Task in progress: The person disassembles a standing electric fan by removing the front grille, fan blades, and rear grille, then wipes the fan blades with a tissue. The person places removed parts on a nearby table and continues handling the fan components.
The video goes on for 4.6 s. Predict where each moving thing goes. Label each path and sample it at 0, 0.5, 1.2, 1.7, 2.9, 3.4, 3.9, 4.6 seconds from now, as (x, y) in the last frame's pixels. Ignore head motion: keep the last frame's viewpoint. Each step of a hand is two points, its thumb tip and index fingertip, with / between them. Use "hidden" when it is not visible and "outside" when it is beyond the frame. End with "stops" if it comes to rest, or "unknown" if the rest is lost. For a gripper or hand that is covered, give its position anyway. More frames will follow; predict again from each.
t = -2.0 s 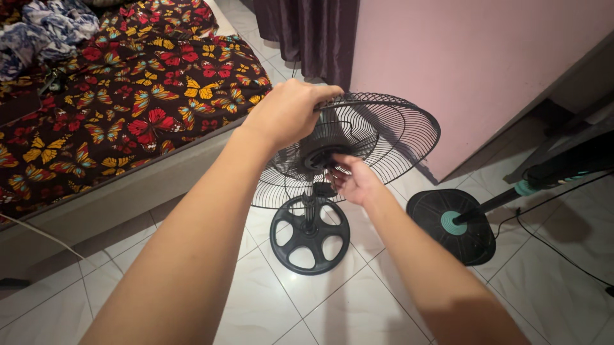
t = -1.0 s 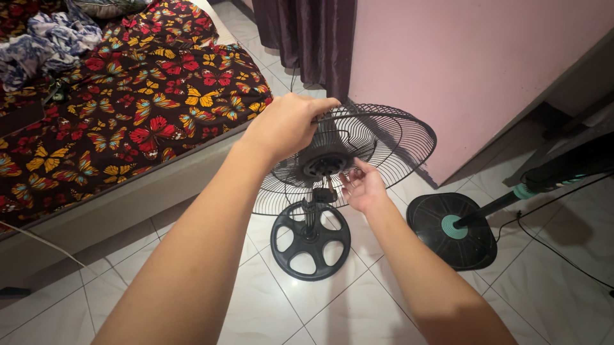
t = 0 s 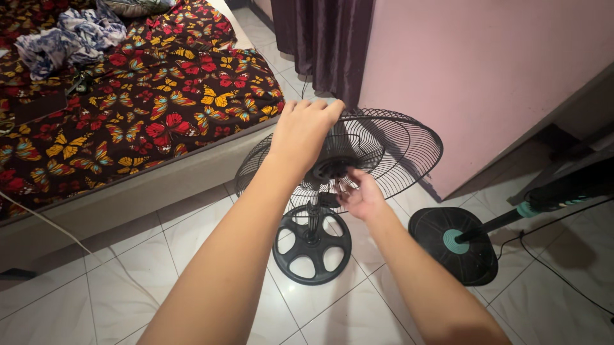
black plastic locking ring: (335, 170) (333, 169) (337, 169) (335, 168) (335, 169) (336, 167) (339, 168) (344, 210)
right hand: (355, 170)/(350, 171) (348, 171)/(333, 182) (350, 172)/(335, 183) (326, 171)/(345, 167) (328, 174)/(336, 174) (322, 182)/(342, 164) (331, 170)/(335, 175) (330, 211)/(353, 201)

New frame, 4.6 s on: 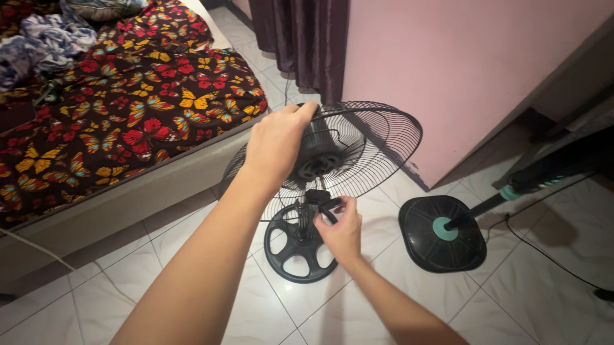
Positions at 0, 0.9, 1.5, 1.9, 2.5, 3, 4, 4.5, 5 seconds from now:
black wire rear fan grille: (321, 160) (354, 194) (379, 196) (372, 195) (475, 290) outside outside outside outside
black plastic locking ring: (331, 210) (499, 279) (548, 321) (519, 328) (575, 328) outside outside outside outside
left hand: (297, 124)/(309, 106) (324, 149)/(338, 132) (362, 140)/(376, 129) (378, 149)/(386, 141) (455, 223)/(463, 217) (559, 273)/(558, 264) outside outside outside
right hand: (318, 212)/(339, 200) (472, 290)/(517, 276) (517, 324)/(579, 318) (495, 329)/(543, 321) (550, 332)/(600, 331) outside outside outside outside

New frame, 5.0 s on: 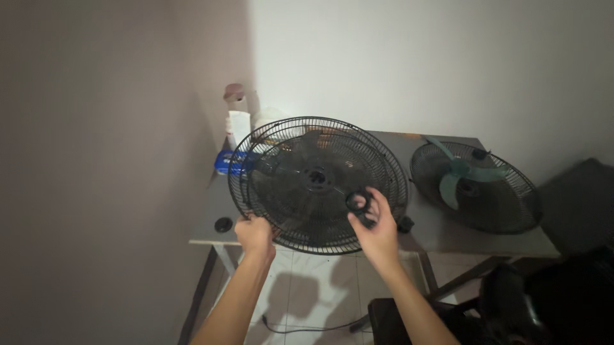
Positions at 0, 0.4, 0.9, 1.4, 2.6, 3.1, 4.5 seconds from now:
black wire rear fan grille: (318, 185) (305, 141) (294, 131) (287, 137) stops
black plastic locking ring: (359, 202) (333, 153) (306, 148) (264, 159) (227, 210) (231, 208) (208, 211)
left hand: (251, 212)/(257, 209) (254, 154)/(258, 154) (254, 146)/(242, 153) (210, 157)/(208, 164) (167, 214)/(163, 215) (170, 212)/(166, 211) (332, 180)/(342, 184)
right hand: (350, 217)/(368, 190) (327, 139)/(338, 119) (302, 131)/(308, 116) (249, 145)/(256, 127) (207, 208)/(211, 188) (206, 208)/(219, 182) (380, 218)/(380, 216)

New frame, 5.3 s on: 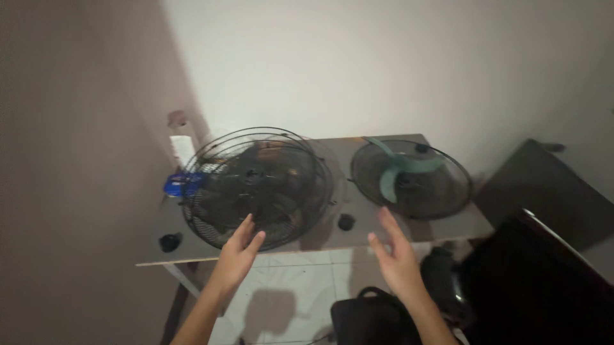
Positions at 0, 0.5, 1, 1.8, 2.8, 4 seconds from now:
clear plastic tissue pack: (206, 130) (206, 130) (206, 130) (225, 136) (209, 156) (231, 180)
left hand: (260, 234)/(251, 217) (189, 236)/(189, 226) (122, 176)/(126, 167) (165, 138)/(163, 134) (193, 160)/(199, 139) (215, 188)/(215, 183)
right hand: (370, 236)/(382, 209) (288, 226)/(285, 214) (210, 174)/(208, 166) (225, 136)/(230, 128) (213, 158)/(213, 155) (230, 186)/(229, 183)

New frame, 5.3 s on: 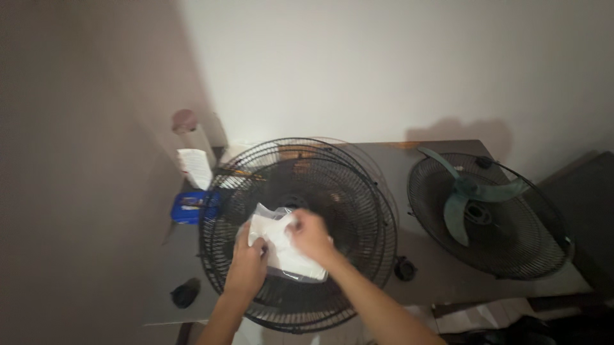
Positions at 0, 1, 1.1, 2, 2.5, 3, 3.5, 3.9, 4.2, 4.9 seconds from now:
clear plastic tissue pack: (286, 248) (300, 231) (304, 236) (304, 222) (543, 277) stops
white tissue sheets: (280, 233) (317, 171) (306, 178) (354, 147) (344, 222) (332, 268) (362, 332) outside outside hidden
left hand: (268, 253)/(266, 246) (278, 253)/(260, 229) (282, 255)/(259, 225) (264, 227)/(260, 214) (298, 209)/(271, 183) (309, 248)/(316, 240) (337, 292)/(339, 300) outside outside unknown
right hand: (288, 231)/(290, 226) (336, 173)/(336, 170) (316, 184)/(317, 176) (410, 150)/(398, 136) (387, 178)/(367, 172) (349, 220)/(345, 215) (395, 278)/(398, 276) outside outside unknown

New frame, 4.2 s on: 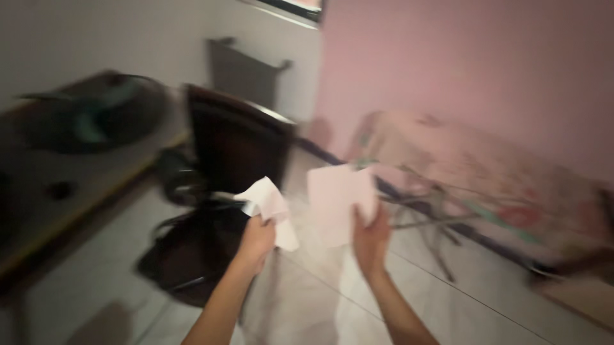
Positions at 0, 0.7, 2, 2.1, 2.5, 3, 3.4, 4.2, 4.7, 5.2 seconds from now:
white tissue sheets: (331, 206) (610, 168) (445, 42) (438, 37) (402, 20) (371, 17) (330, 7) (299, 59) (306, 39) (297, 55)
teal three-blade fan propeller: (86, 107) (86, 107) (86, 107) (86, 107) (86, 107) (86, 107) (86, 107) (305, 78) (309, 65) (318, 58)
left hand: (278, 221)/(285, 217) (604, 201)/(601, 179) (414, 44)/(404, 51) (406, 42)/(396, 50) (384, 31)/(376, 39) (363, 33)/(354, 41) (334, 47)/(325, 59) (316, 76)/(318, 87) (319, 61)/(317, 79) (328, 57)/(319, 64)
right hand: (356, 207)/(371, 199) outside/(595, 167) (460, 24)/(442, 31) (450, 18)/(433, 27) outside/(397, 12) outside/(359, 9) outside (288, 48)/(287, 62) (293, 28)/(294, 40) (293, 48)/(291, 62)

